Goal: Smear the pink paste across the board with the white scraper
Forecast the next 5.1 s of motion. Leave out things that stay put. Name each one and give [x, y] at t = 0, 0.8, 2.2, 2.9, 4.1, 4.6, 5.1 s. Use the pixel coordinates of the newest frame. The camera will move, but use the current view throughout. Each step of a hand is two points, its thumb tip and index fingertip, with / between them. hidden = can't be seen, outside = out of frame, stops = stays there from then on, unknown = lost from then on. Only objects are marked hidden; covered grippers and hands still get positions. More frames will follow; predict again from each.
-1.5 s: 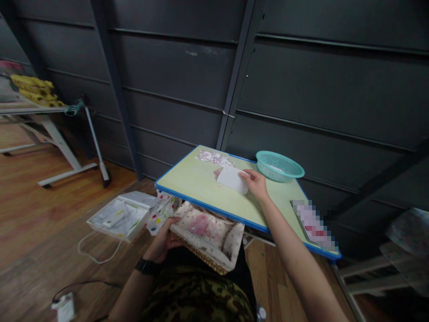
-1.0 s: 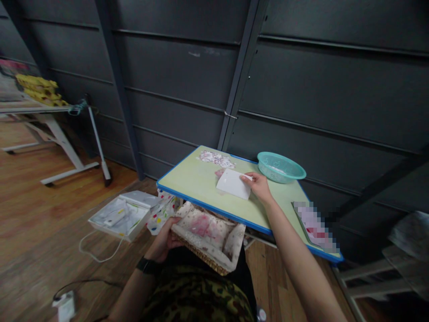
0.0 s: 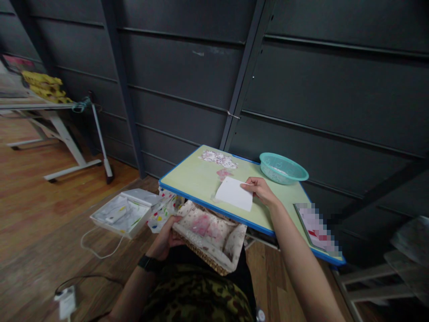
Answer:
white plastic scraper: [235, 194] [226, 198] [224, 197] [240, 172] [239, 182] stops
right hand: [239, 187]/[247, 190] [233, 188]/[236, 190] [230, 189]/[233, 189] [247, 174]/[245, 173] [247, 174]/[246, 178] stops

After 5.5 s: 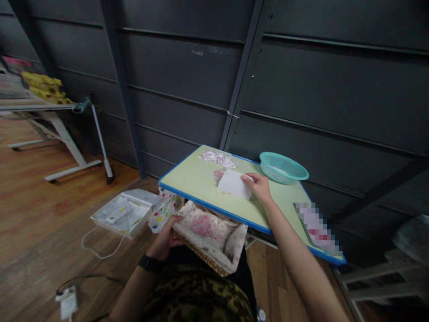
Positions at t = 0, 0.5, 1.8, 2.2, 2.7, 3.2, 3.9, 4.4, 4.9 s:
white plastic scraper: [235, 184] [239, 188] [235, 179] [231, 178] [228, 180] [231, 182] [223, 197] [234, 177] [231, 179]
right hand: [243, 176]/[242, 179] [244, 179]/[250, 185] [243, 174]/[241, 176] [239, 174]/[237, 175] [237, 175]/[235, 177] [240, 176]/[238, 177] [229, 188]/[229, 190] [243, 173]/[241, 175] [239, 175]/[237, 177]

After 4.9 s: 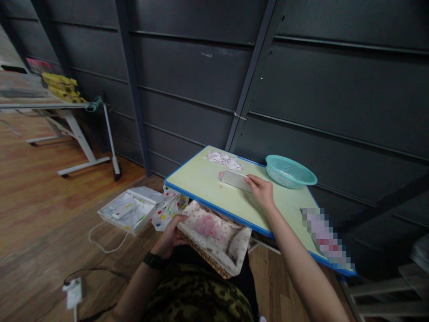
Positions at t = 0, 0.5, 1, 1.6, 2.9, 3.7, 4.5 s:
white plastic scraper: [236, 181] [243, 178] [244, 178] [242, 179] [236, 183] [233, 191] [243, 172]
right hand: [245, 177]/[242, 178] [253, 175]/[251, 176] [253, 175]/[251, 176] [250, 175]/[248, 177] [244, 179]/[243, 180] [241, 183]/[239, 185] [249, 173]/[247, 172]

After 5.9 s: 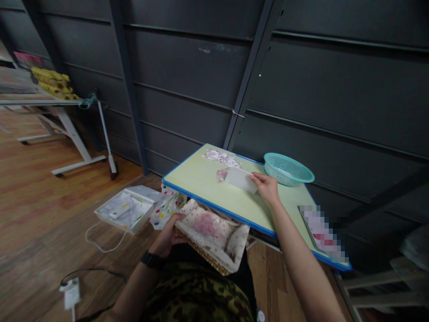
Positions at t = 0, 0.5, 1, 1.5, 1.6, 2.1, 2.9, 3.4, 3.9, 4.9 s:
white plastic scraper: [241, 180] [245, 182] [237, 188] [234, 195] [238, 186] [239, 180] [253, 180] [251, 169] [241, 168] [241, 167]
right hand: [250, 174]/[248, 176] [253, 174]/[251, 178] [243, 181]/[243, 184] [241, 185]/[240, 187] [246, 178]/[245, 180] [247, 173]/[246, 177] [259, 171]/[259, 173] [258, 163]/[258, 164] [249, 163]/[249, 164] [246, 167]/[244, 165]

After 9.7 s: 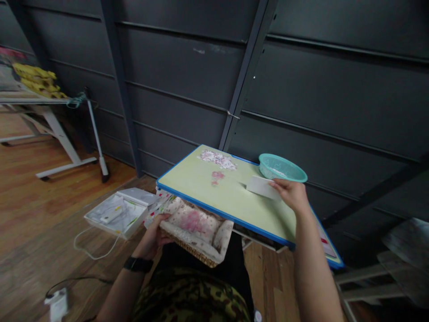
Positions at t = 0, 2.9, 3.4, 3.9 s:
white plastic scraper: [263, 188] [229, 173] [238, 181] [238, 181]
cloth-lined wicker basket: [196, 230] hidden [200, 239] hidden
right hand: [269, 180]/[268, 181] [239, 178]/[232, 175] [245, 177]/[242, 177] [244, 177]/[241, 176]

